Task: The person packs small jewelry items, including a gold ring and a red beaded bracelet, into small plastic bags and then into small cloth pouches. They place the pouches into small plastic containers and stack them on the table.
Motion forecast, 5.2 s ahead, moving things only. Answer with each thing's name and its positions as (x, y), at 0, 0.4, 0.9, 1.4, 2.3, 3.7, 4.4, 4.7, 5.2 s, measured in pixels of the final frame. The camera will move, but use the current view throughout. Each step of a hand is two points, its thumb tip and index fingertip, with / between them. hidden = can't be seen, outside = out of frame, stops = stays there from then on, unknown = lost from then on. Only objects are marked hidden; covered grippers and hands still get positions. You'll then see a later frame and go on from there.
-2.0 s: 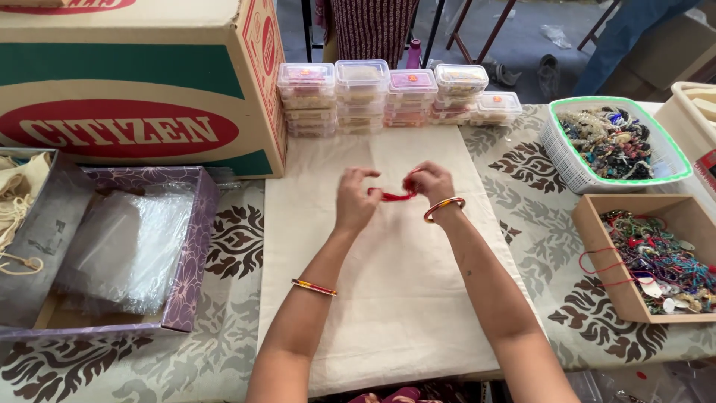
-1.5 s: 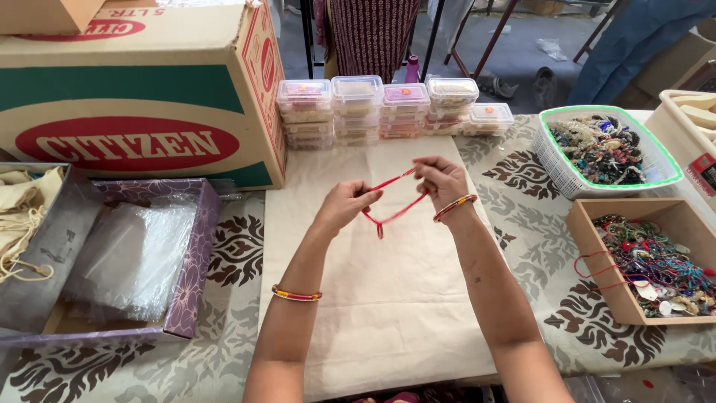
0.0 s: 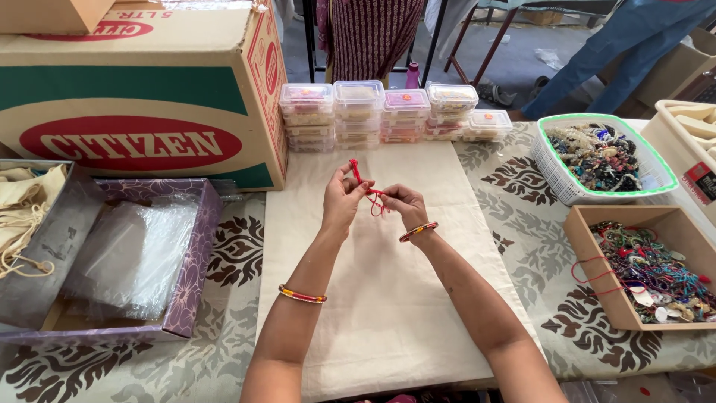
red beaded bracelet: (370, 191) (368, 191) (374, 200) (384, 221) (366, 208) (379, 206) (377, 200) (376, 204) (374, 207)
left hand: (365, 182)/(356, 164) (370, 194)/(360, 162) (368, 195)/(357, 173) (368, 177)/(375, 188) (366, 185)/(366, 191) (374, 204)/(378, 203) (374, 207)/(380, 201) (369, 205)/(376, 207) (369, 202)/(374, 207)
right hand: (383, 196)/(381, 197) (380, 198)/(381, 194) (391, 190)/(388, 184) (397, 185)/(393, 184) (371, 205)/(373, 202) (387, 196)/(387, 190) (382, 203)/(388, 196) (377, 208)/(379, 197) (380, 205)/(385, 202)

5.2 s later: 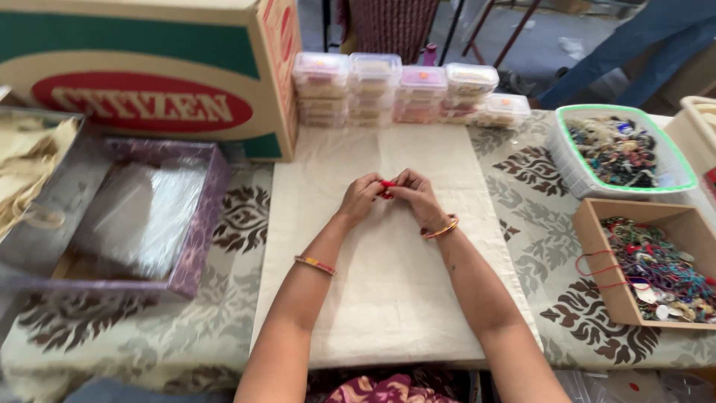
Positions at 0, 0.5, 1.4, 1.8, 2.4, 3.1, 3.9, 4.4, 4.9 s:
red beaded bracelet: (386, 188) (388, 188) (400, 186) (406, 183) (406, 183) (385, 200) (383, 193) stops
small clear plastic bag: hidden hidden (349, 184) (387, 187) (385, 189) (374, 190) (378, 191) stops
left hand: (381, 182)/(386, 188) (186, 203)/(179, 183) (333, 207)/(356, 207) (394, 210)/(382, 194) (384, 199)/(381, 196) (367, 180)/(370, 179) (383, 195)/(391, 177) (379, 189)/(391, 168) (377, 190)/(390, 168)
right hand: (392, 187)/(397, 184) (392, 184)/(397, 181) (403, 181)/(411, 179) (409, 177)/(417, 178) (406, 178)/(415, 179) (389, 199)/(382, 177) (387, 193)/(384, 190) (383, 201)/(388, 183) (389, 186)/(391, 177)

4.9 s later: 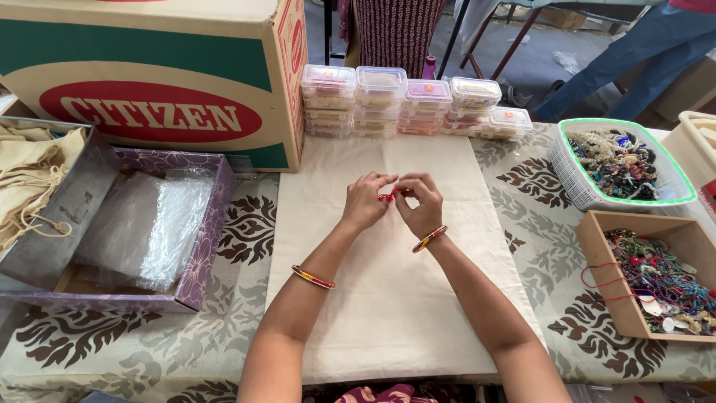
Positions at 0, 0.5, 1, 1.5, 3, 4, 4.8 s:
red beaded bracelet: (389, 197) (383, 203) (396, 202) (372, 189) (365, 192) (382, 189) (380, 188)
small clear plastic bag: (389, 195) (388, 189) (402, 184) (393, 178) (390, 190) (385, 189) (382, 185)
left hand: (385, 197)/(397, 176) (382, 165)/(380, 154) (392, 192)/(393, 182) (364, 172)/(371, 171) (359, 182)/(367, 180) (383, 189)/(385, 161) (379, 181)/(380, 164)
right hand: (397, 193)/(399, 184) (394, 190)/(400, 185) (410, 181)/(421, 178) (414, 180)/(424, 166) (424, 193)/(413, 184) (390, 202)/(387, 193) (388, 201)/(390, 199)

